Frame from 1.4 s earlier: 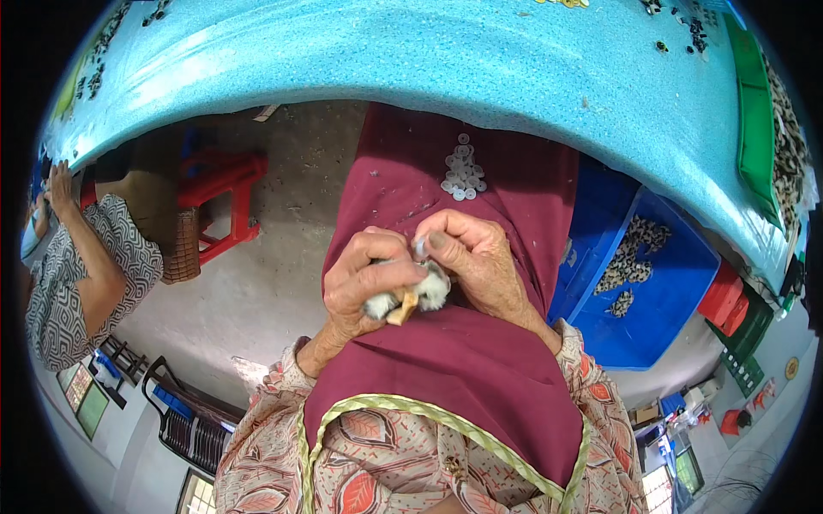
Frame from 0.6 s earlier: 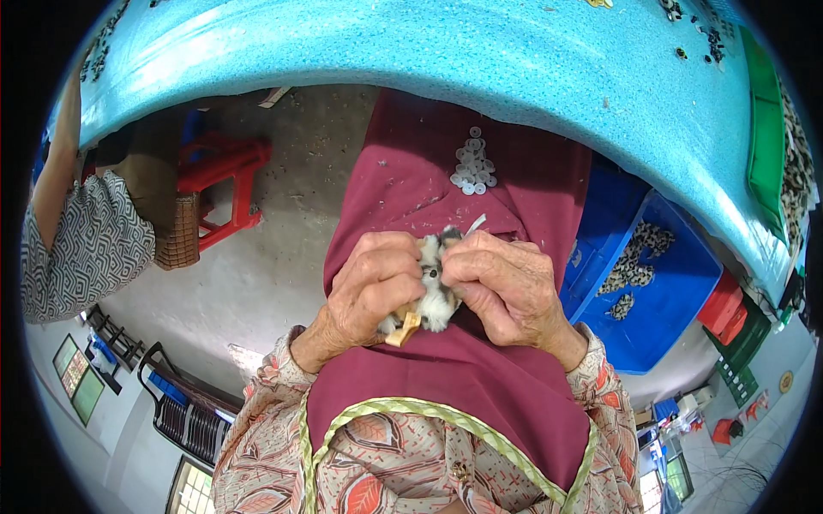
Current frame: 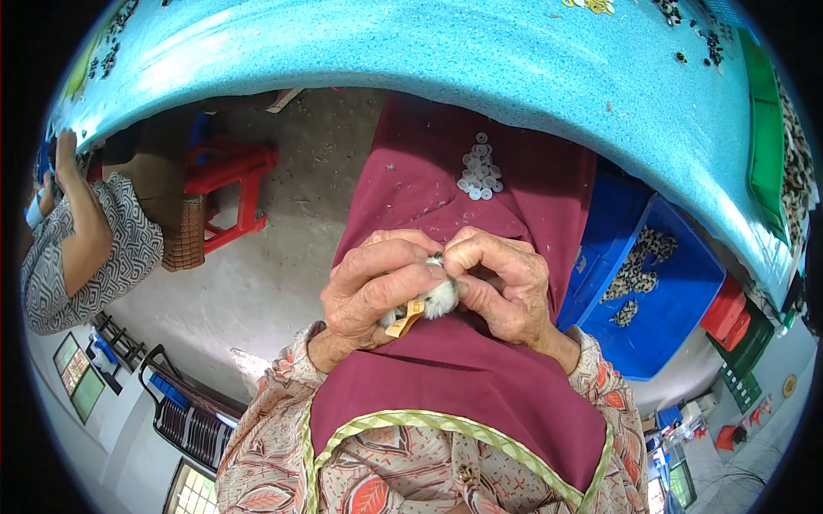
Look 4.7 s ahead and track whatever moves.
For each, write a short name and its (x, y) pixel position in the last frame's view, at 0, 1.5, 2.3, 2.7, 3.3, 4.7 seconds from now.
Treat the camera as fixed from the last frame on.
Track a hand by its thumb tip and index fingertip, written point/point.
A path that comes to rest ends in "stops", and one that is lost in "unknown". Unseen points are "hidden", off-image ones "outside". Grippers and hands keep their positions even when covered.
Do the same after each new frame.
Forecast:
spotted plush toy: (427, 293) (423, 285) (421, 226) (417, 228) (407, 235) (460, 272)
left hand: (445, 304)/(440, 273) (436, 278)/(430, 251) (412, 220)/(415, 205) (414, 217)/(417, 207) (401, 228)/(405, 201) (417, 264)/(450, 238)
right hand: (445, 288)/(455, 281) (447, 248)/(445, 223) (414, 224)/(426, 208) (411, 220)/(424, 212) (438, 203)/(434, 202) (487, 224)/(487, 229)

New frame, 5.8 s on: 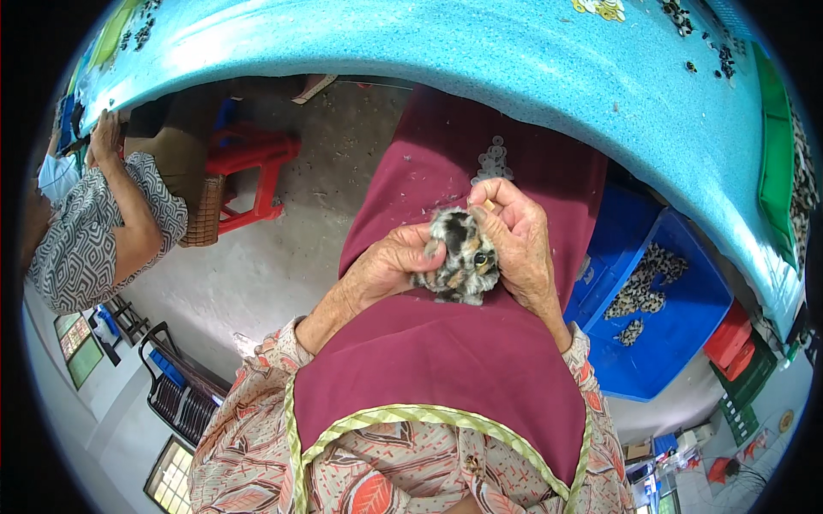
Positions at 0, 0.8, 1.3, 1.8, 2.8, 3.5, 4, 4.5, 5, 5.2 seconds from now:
spotted plush toy: (459, 257) (463, 259) (466, 260) (471, 255) (472, 253) (475, 254) (441, 214) (438, 202) (435, 197) (434, 195)
left hand: (443, 244)/(472, 230) (447, 231)/(478, 232) (457, 228)/(479, 236) (459, 236)/(490, 230) (454, 229)/(484, 232) (458, 230)/(483, 234) (420, 198)/(442, 184) (419, 184)/(439, 175) stops
right hand: (470, 208)/(472, 206) (474, 195)/(474, 194) (478, 195)/(478, 192) (502, 188)/(505, 186) (485, 202)/(475, 213) (484, 201)/(477, 216) (649, 166)/(648, 154) (713, 69)/(711, 59) (674, 47)/(678, 36) (679, 47)/(681, 40)

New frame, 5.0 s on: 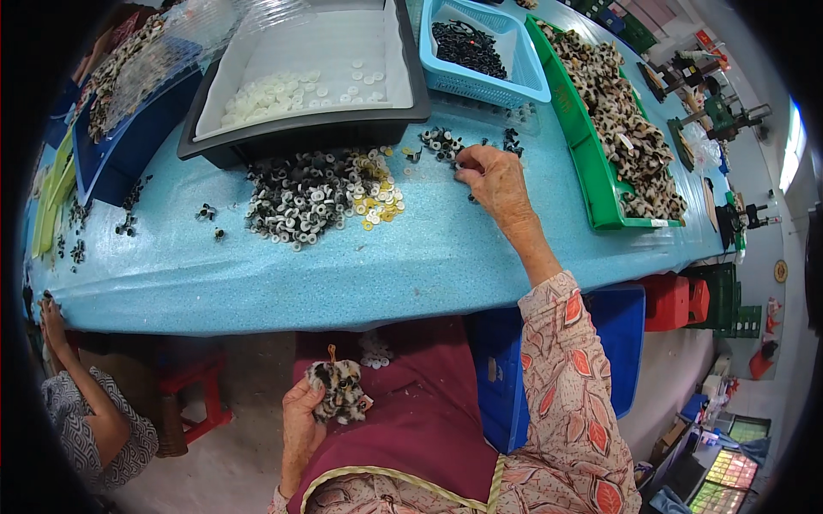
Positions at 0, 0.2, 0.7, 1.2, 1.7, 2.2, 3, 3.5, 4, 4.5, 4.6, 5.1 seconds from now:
spotted plush toy: (338, 391) (337, 390) (344, 395) (345, 403) (346, 406) (349, 406) (355, 411) (357, 424) (351, 428) (343, 436) stops
black and white plastic toy stud: (457, 166) (460, 165) (504, 194) (504, 270) (363, 403) (358, 404) hidden hidden hidden hidden hidden hidden
left hand: (322, 384)/(331, 371) (323, 384)/(332, 371) (328, 387)/(339, 376) (330, 397)/(342, 382) (326, 396)/(342, 387) (336, 396)/(346, 389) (366, 416)/(352, 393) (365, 430)/(354, 406) (353, 428)/(343, 415) (345, 458)/(337, 453) (344, 462)/(338, 456) (349, 465)/(340, 466)
right hand: (462, 174)/(462, 160) (465, 171)/(466, 162) (511, 195)/(500, 180) (508, 276)/(498, 262) (370, 402)/(359, 394) (364, 406)/(355, 397) (363, 411)/(360, 402) (372, 426)/(371, 416) (359, 425)/(348, 404) (372, 464)/(358, 463) (374, 469)/(360, 467) (381, 481)/(363, 474)

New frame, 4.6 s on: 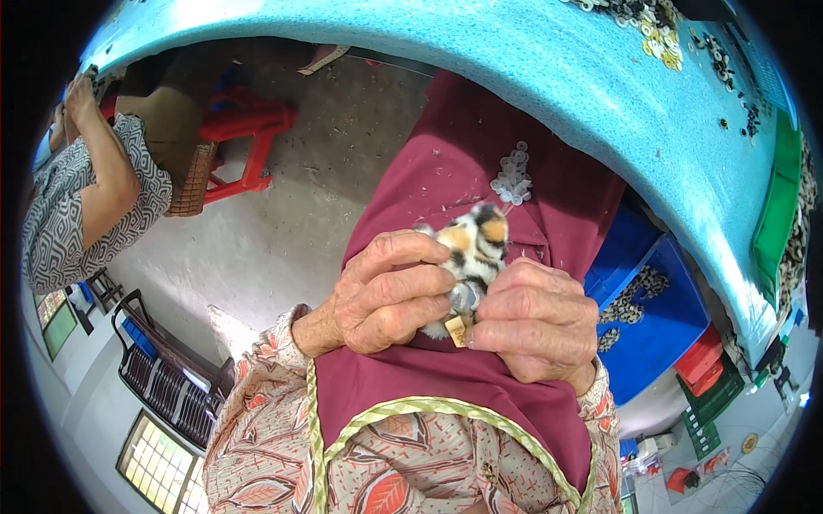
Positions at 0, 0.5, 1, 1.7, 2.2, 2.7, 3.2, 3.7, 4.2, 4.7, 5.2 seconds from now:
spotted plush toy: (467, 267) (458, 268) (460, 268) (453, 241) (456, 238) (456, 238) (475, 235) (479, 230) (486, 235) (480, 252) (480, 241)
black and white plastic toy stud: hidden hidden hidden (473, 233) (486, 233) (485, 232) (520, 219) (528, 219) hidden hidden hidden
left hand: (435, 306)/(442, 298) (438, 314)/(436, 314) (447, 263)/(459, 241) (455, 210)/(470, 222) (450, 205)/(467, 218) (452, 204)/(469, 216) (468, 220)/(483, 217) (468, 213)/(481, 214) (468, 211)/(487, 216) (472, 238)/(499, 226) (465, 211)/(496, 218)
right hand: (480, 339)/(475, 332) (474, 358)/(467, 343) (478, 276)/(486, 256) (476, 244)/(476, 221) (495, 241)/(497, 225) (484, 241)/(481, 219) (514, 227)/(512, 204) (525, 224)/(529, 212) (522, 221)/(518, 192) (510, 226)/(507, 218) (514, 219)/(511, 211)

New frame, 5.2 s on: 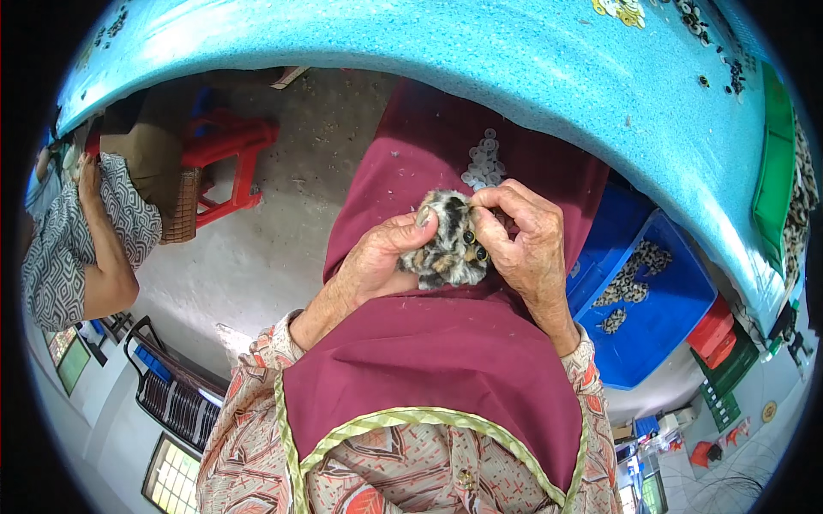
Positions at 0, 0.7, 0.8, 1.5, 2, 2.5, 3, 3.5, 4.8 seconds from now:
spotted plush toy: (447, 240) (450, 246) (449, 248) (454, 239) (451, 234) (447, 236) (448, 245) (451, 251) (439, 294)
black and white plastic toy stud: hidden hidden hidden hidden (479, 248) (460, 240) hidden hidden hidden
left hand: (427, 211)/(463, 214) (455, 244)/(465, 218) (449, 243)/(462, 218) (440, 235)/(457, 219) (436, 225)/(454, 214) (442, 230)/(452, 224) (446, 241)/(452, 224) (460, 264)/(452, 239) (421, 314)/(427, 299)
right hand: (481, 214)/(477, 206) (486, 215)/(482, 207) (485, 215)/(480, 207) (517, 223)/(519, 204) (481, 261)/(480, 233) (466, 245)/(470, 224) (475, 243)/(472, 233) (472, 246)/(476, 235) (467, 325)/(463, 311)

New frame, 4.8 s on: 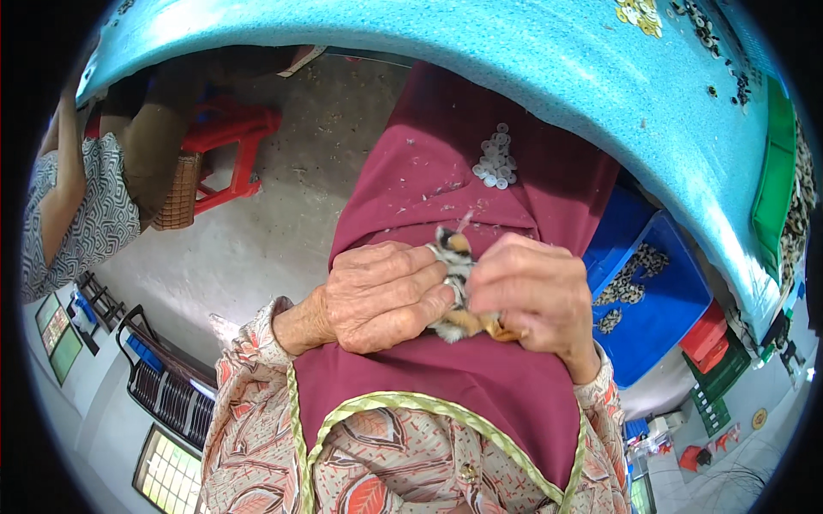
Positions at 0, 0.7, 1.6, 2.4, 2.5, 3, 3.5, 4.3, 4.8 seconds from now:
spotted plush toy: (455, 285) (438, 274) (433, 273) (427, 292) (425, 303) (436, 309) (431, 284) (449, 285) (450, 292)
left hand: (435, 306)/(444, 290) (406, 317)/(404, 307) (403, 313)/(402, 296) (405, 277)/(397, 284) (402, 285)/(399, 288) (402, 331)/(404, 318) (416, 266)/(427, 248) (457, 298)/(444, 270) (433, 291)/(431, 274)
right hand: (482, 318)/(481, 303) (463, 348)/(456, 331) (456, 341)/(456, 323) (460, 317)/(455, 303) (468, 314)/(451, 304) (442, 332)/(434, 287) (472, 290)/(447, 275) (506, 213)/(502, 204) (504, 189)/(505, 178)

